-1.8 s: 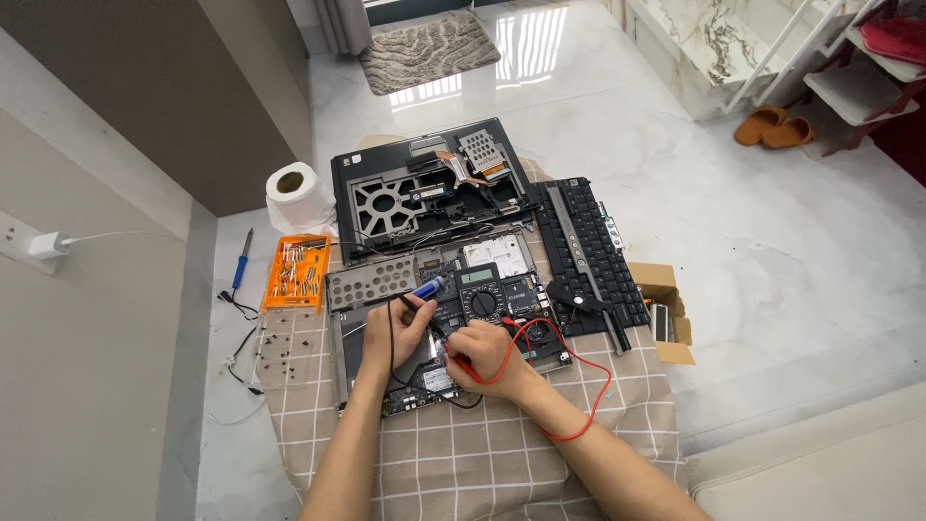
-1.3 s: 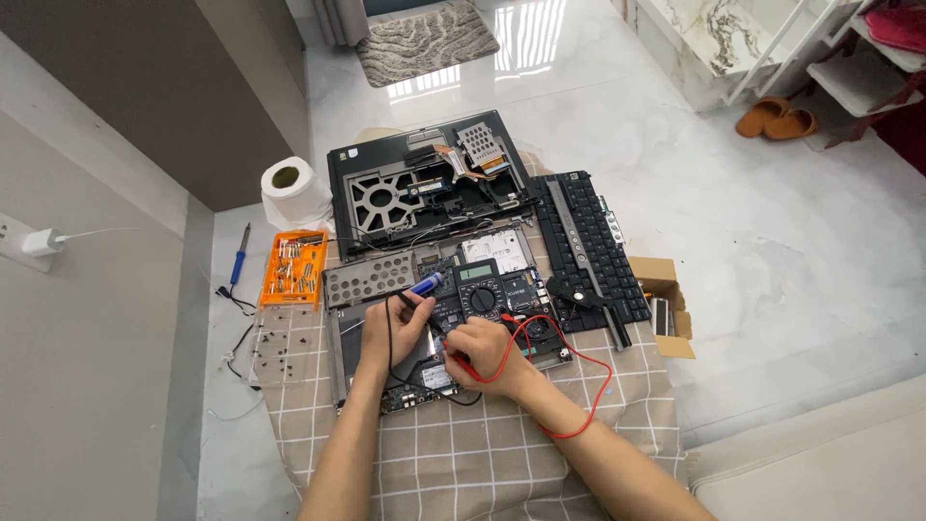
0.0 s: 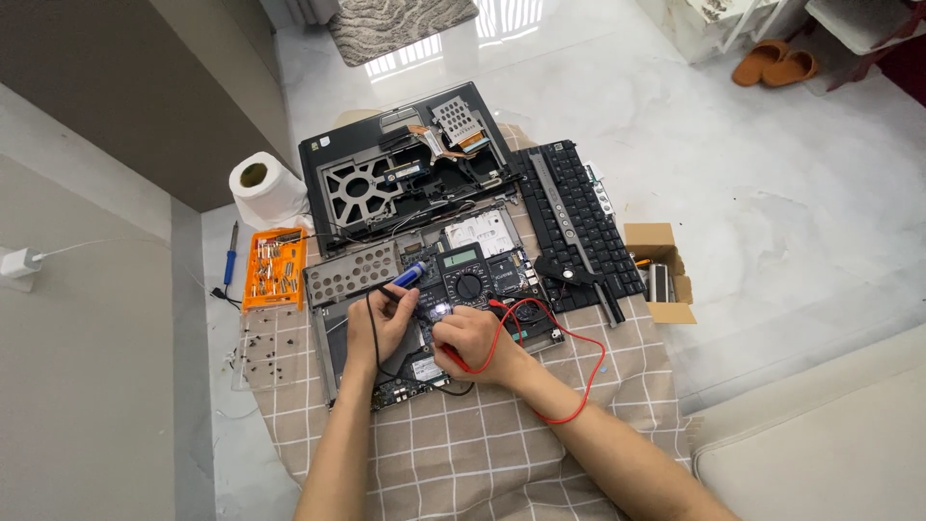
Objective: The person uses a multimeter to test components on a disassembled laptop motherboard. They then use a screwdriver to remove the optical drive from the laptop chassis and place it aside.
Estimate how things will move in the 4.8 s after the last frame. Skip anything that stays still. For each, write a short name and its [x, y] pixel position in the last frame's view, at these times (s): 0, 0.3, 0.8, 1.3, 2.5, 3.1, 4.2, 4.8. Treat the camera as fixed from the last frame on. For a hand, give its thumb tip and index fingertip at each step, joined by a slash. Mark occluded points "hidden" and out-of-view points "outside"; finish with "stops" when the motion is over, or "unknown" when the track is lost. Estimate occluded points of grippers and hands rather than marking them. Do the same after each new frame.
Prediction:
red test probe with lead: [453, 356] [453, 356] [451, 356] [451, 354] [455, 360] [453, 360] [444, 356] [502, 282]
left hand: [414, 291]/[413, 302] [415, 293]/[412, 302] [413, 292]/[410, 304] [414, 291]/[411, 301] [415, 293]/[414, 302] [416, 295]/[412, 303] [401, 305]/[411, 311] [379, 288]/[400, 296]
right hand: [434, 340]/[446, 349] [431, 344]/[445, 348] [431, 345]/[442, 349] [432, 344]/[443, 348] [435, 348]/[448, 354] [431, 350]/[444, 354] [431, 357]/[432, 356] [520, 283]/[502, 270]

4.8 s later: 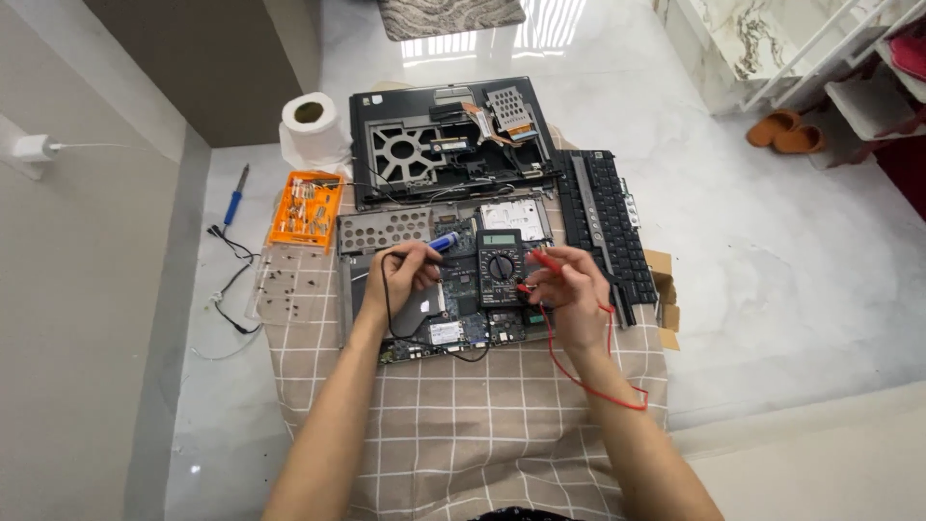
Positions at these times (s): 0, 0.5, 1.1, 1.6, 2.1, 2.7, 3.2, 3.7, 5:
black digital multimeter: [501, 268] [501, 268] [501, 268] [501, 253] [500, 245] [703, 238] [696, 289] [663, 302] hidden
red test probe with lead: [547, 262] [536, 322] [567, 344] [536, 249] [544, 246] [766, 243] hidden hidden hidden
black test probe with lead: [435, 263] [534, 282] [551, 309] hidden hidden hidden [768, 299] hidden hidden
blue-handled screwdriver: [437, 245] [437, 245] [437, 245] [437, 245] [437, 245] [437, 245] [437, 245] [437, 245] [343, 261]
left hand: [424, 245]/[440, 258] [542, 318]/[547, 285] [573, 364]/[563, 306] [433, 288]/[425, 232] [424, 299]/[423, 260] [424, 293]/[418, 258] [413, 297]/[402, 266] [420, 309]/[411, 280] [376, 259]/[373, 264]
right hand: [567, 265]/[548, 251] [525, 351]/[526, 346] [558, 365]/[569, 344] [490, 282]/[528, 263] [476, 285]/[536, 256] [696, 269]/[705, 260] [689, 300]/[712, 291] [653, 311]/[680, 313] [419, 286]/[411, 256]

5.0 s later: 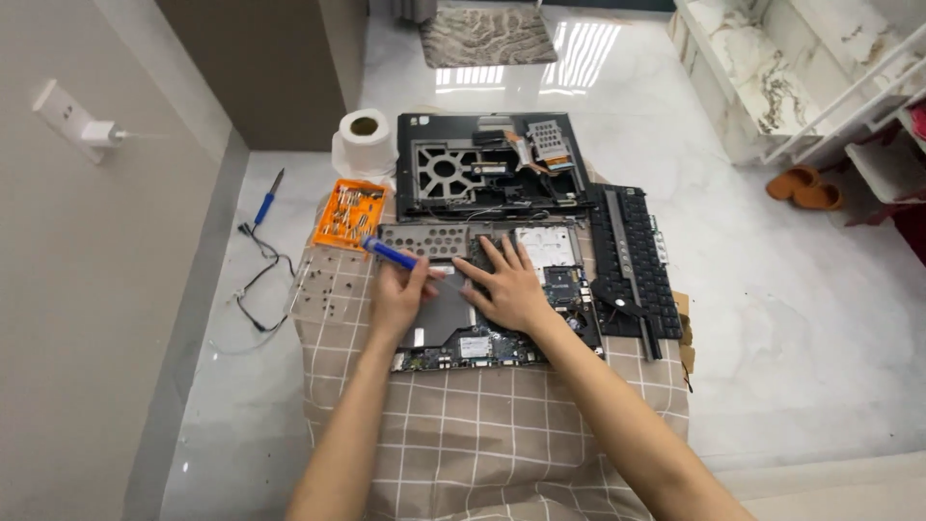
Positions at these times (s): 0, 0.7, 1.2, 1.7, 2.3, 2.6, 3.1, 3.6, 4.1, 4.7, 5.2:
blue-handled screwdriver: [395, 256] [399, 239] [369, 296] [378, 323] [392, 268] [389, 279] [385, 273] [387, 294] [385, 310] [376, 316] [434, 300]
laptop base chassis with motherboard: [485, 297] [485, 297] [485, 297] [485, 297] [485, 297] [485, 297] [485, 297] [485, 297] [502, 292] [506, 301] [525, 292]
left hand: [427, 259]/[422, 263] [417, 244]/[421, 253] [390, 315]/[387, 313] [398, 344]/[380, 356] [403, 287]/[385, 276] [407, 298]/[390, 300] [404, 291]/[387, 281] [405, 312]/[388, 316] [404, 325]/[384, 332] [400, 325]/[380, 353] [481, 312]/[471, 344]
right hand: [461, 291]/[456, 261] [453, 337]/[457, 261] [455, 336]/[454, 258] [456, 333]/[457, 258] [458, 335]/[459, 259] [457, 335]/[459, 260] [457, 333]/[458, 259] [457, 335]/[458, 259] [507, 365]/[520, 303] [514, 377]/[520, 347] [558, 353]/[560, 326]

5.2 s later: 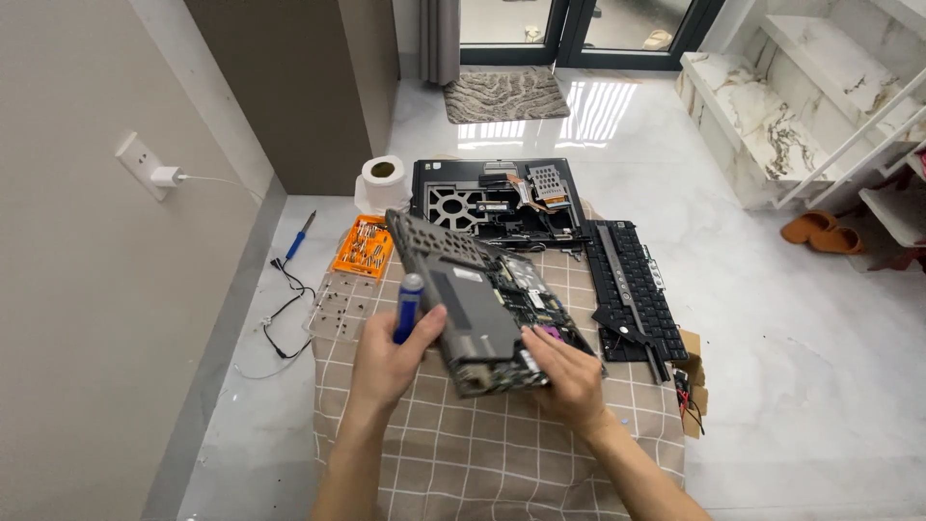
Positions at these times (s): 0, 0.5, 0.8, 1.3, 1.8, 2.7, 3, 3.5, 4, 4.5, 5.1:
blue-handled screwdriver: [407, 308] [394, 188] [444, 177] [444, 181] [445, 181] [447, 171] [445, 173] [449, 177] [449, 173] stops
laptop base chassis with motherboard: [492, 307] [516, 267] [536, 249] [526, 247] [523, 243] [527, 247] [527, 247] [531, 247] stops
left hand: [444, 316]/[438, 345] [412, 177]/[414, 158] [474, 167]/[471, 159] [474, 167]/[471, 163] [471, 163]/[469, 158] [471, 156]/[472, 155] [473, 158]/[470, 156] [472, 161]/[470, 157] [470, 157]/[470, 153] stops
right hand: [524, 362]/[524, 337] [555, 308]/[566, 311] [586, 272]/[600, 249] [553, 198]/[577, 187] [568, 197]/[582, 191] [575, 202]/[584, 166] [576, 196]/[583, 173] [602, 195]/[622, 198] [622, 171]/[620, 195] [591, 207]/[624, 184] [608, 194]/[624, 187]

